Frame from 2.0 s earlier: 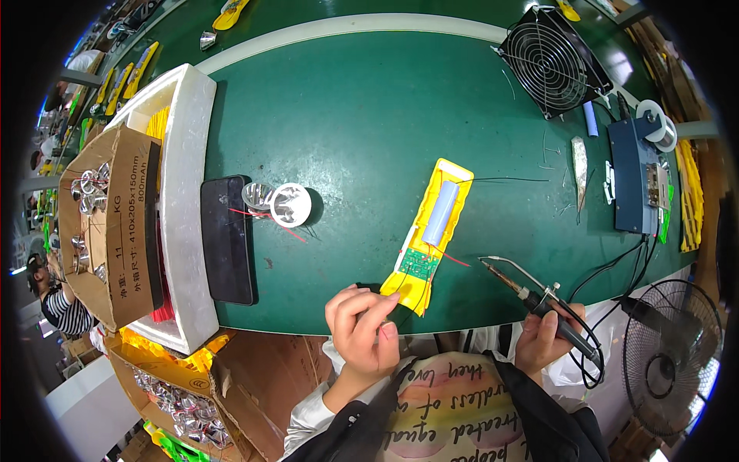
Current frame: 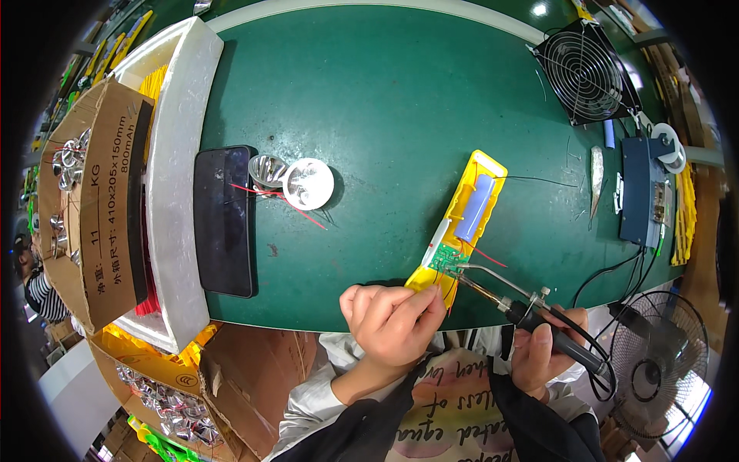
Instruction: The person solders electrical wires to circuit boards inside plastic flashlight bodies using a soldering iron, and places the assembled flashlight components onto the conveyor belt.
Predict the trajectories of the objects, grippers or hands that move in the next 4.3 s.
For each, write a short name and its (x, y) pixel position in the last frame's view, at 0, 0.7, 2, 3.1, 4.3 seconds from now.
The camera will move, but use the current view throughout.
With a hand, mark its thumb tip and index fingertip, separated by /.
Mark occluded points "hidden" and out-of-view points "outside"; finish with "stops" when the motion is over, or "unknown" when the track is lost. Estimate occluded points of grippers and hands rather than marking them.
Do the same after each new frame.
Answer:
soldering iron: (525, 316) (525, 316) (547, 326) (577, 278) (565, 251)
yellow flashlight body with wired reflector: hidden (460, 230) (457, 229) (408, 73) outside
right hand: (542, 325)/(553, 317) (542, 325)/(550, 317) (564, 339)/(568, 326) (581, 283)/(583, 280) (581, 283)/(577, 280)

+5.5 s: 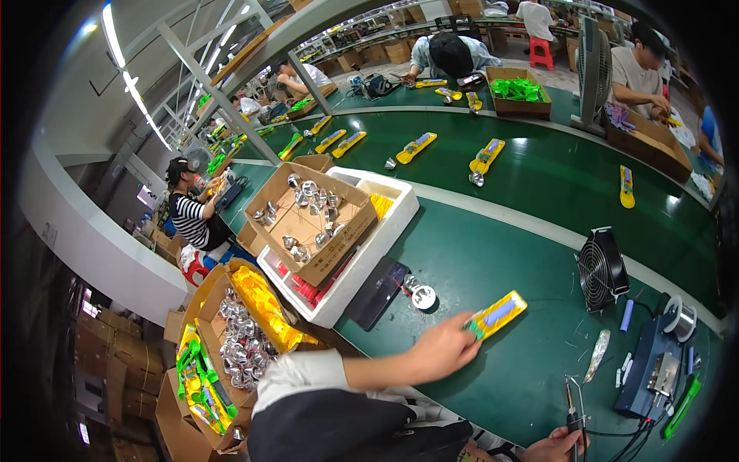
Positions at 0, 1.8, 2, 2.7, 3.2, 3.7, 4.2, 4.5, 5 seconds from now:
soldering iron: (573, 420) (575, 415) (576, 412) (571, 411) (563, 425) (506, 411) (556, 403) (570, 378) (564, 369)
yellow flashlight body: (493, 319) (476, 338) stops
round silver reflector with wires: (424, 297) hidden hidden hidden hidden hidden hidden (386, 342) (389, 339)
left hand: (478, 344)/(468, 343) (442, 341)/(442, 338) (442, 337)/(441, 337) (438, 342)/(442, 336) (434, 349)/(429, 349) (446, 364)/(445, 362) (390, 357)/(389, 351) (387, 351)/(381, 336) (378, 404)/(377, 397)
right hand: (577, 428)/(580, 428) (581, 422)/(572, 424) (580, 414)/(572, 417) (576, 414)/(565, 419) (571, 434)/(574, 432) (514, 417)/(522, 419) (561, 411)/(562, 410) (580, 388)/(577, 385) (578, 380)/(570, 373)

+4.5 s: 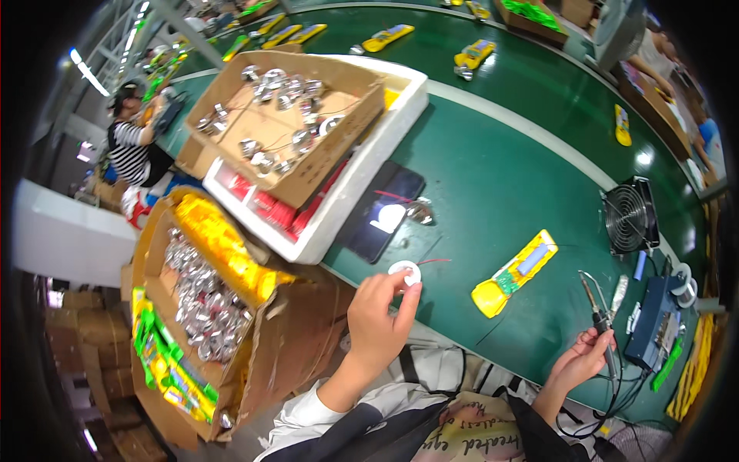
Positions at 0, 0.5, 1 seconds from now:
soldering iron: (600, 322) (595, 312) (598, 240)
left hand: (413, 289)/(405, 268) (373, 338)/(370, 329) (395, 285)/(396, 277)
right hand: (610, 334)/(606, 330) (607, 325)/(599, 316) (610, 254)/(599, 247)

